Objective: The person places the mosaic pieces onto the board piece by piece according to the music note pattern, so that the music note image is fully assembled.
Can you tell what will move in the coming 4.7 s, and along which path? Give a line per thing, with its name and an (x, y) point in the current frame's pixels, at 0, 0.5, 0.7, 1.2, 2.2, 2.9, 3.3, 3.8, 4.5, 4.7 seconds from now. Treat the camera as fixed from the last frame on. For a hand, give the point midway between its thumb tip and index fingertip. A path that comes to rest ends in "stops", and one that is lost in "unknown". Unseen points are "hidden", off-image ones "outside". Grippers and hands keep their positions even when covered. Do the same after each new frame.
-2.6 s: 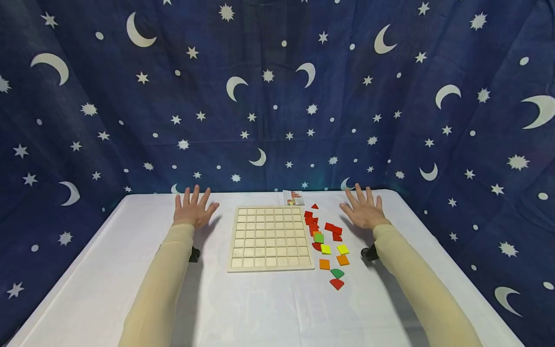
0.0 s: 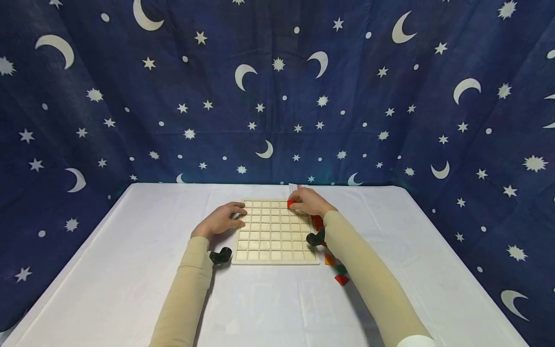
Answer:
red square tile: (290, 204) (275, 204) stops
right hand: (291, 205) (275, 205) (276, 204) (276, 205) (317, 195) (325, 203) (323, 203) stops

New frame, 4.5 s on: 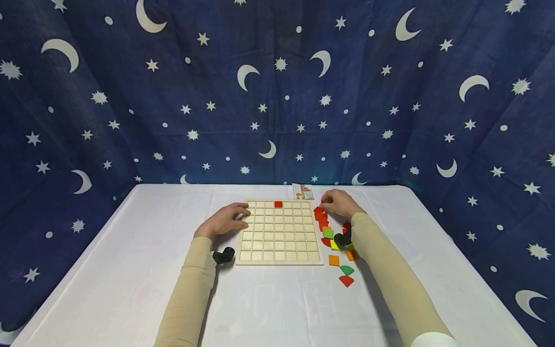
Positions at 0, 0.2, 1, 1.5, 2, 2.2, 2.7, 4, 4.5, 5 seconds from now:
small red triangle tile: (323, 204) (324, 202) (302, 200) (289, 203) stops
right hand: (323, 206) (323, 206) (300, 201) (288, 205) (288, 206) (287, 206) (290, 203) (319, 212) stops

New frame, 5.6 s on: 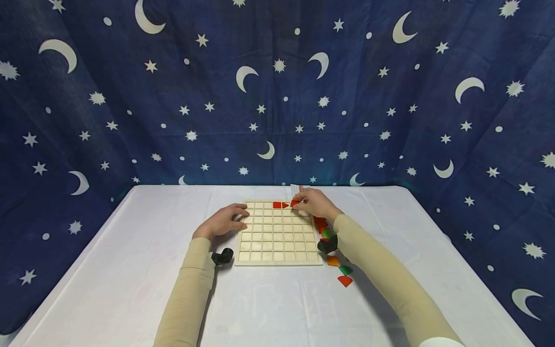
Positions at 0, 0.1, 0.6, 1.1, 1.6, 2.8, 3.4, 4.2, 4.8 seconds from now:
red square tile: (295, 203) (288, 205) (278, 211) stops
right hand: (295, 204) (289, 207) (278, 213) (277, 213) (280, 210) (349, 227) (345, 225) stops

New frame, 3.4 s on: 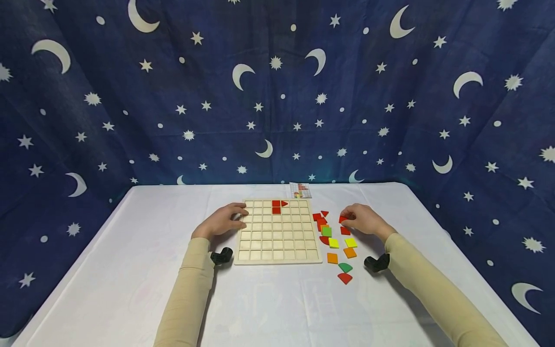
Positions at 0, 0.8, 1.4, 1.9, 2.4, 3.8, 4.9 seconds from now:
red square tile: (343, 219) (343, 219) (341, 217) (326, 206) (303, 199) (285, 209) (285, 210)
right hand: (344, 222) (344, 221) (341, 218) (326, 208) (303, 199) (286, 211) (330, 212)

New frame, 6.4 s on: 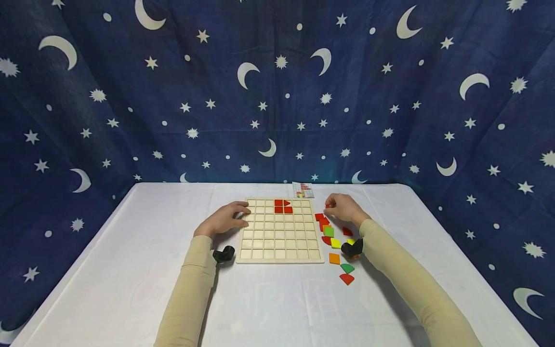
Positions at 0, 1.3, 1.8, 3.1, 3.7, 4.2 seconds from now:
small red triangle tile: (328, 207) (299, 208) stops
right hand: (327, 210) (299, 211) (296, 211) (323, 216) stops

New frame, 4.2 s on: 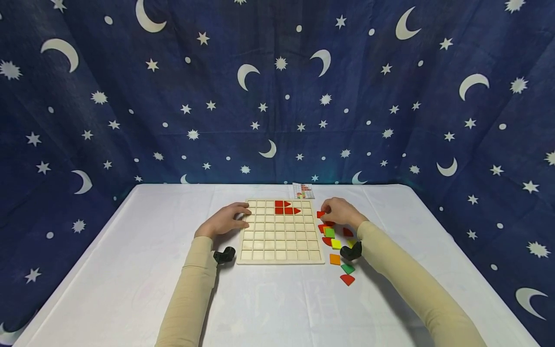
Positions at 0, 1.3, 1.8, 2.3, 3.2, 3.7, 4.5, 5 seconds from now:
red square tile: (321, 214) (303, 208) (283, 216) stops
right hand: (324, 217) (303, 212) (283, 218) (282, 219) (301, 213) (332, 215) (332, 222) (331, 221)

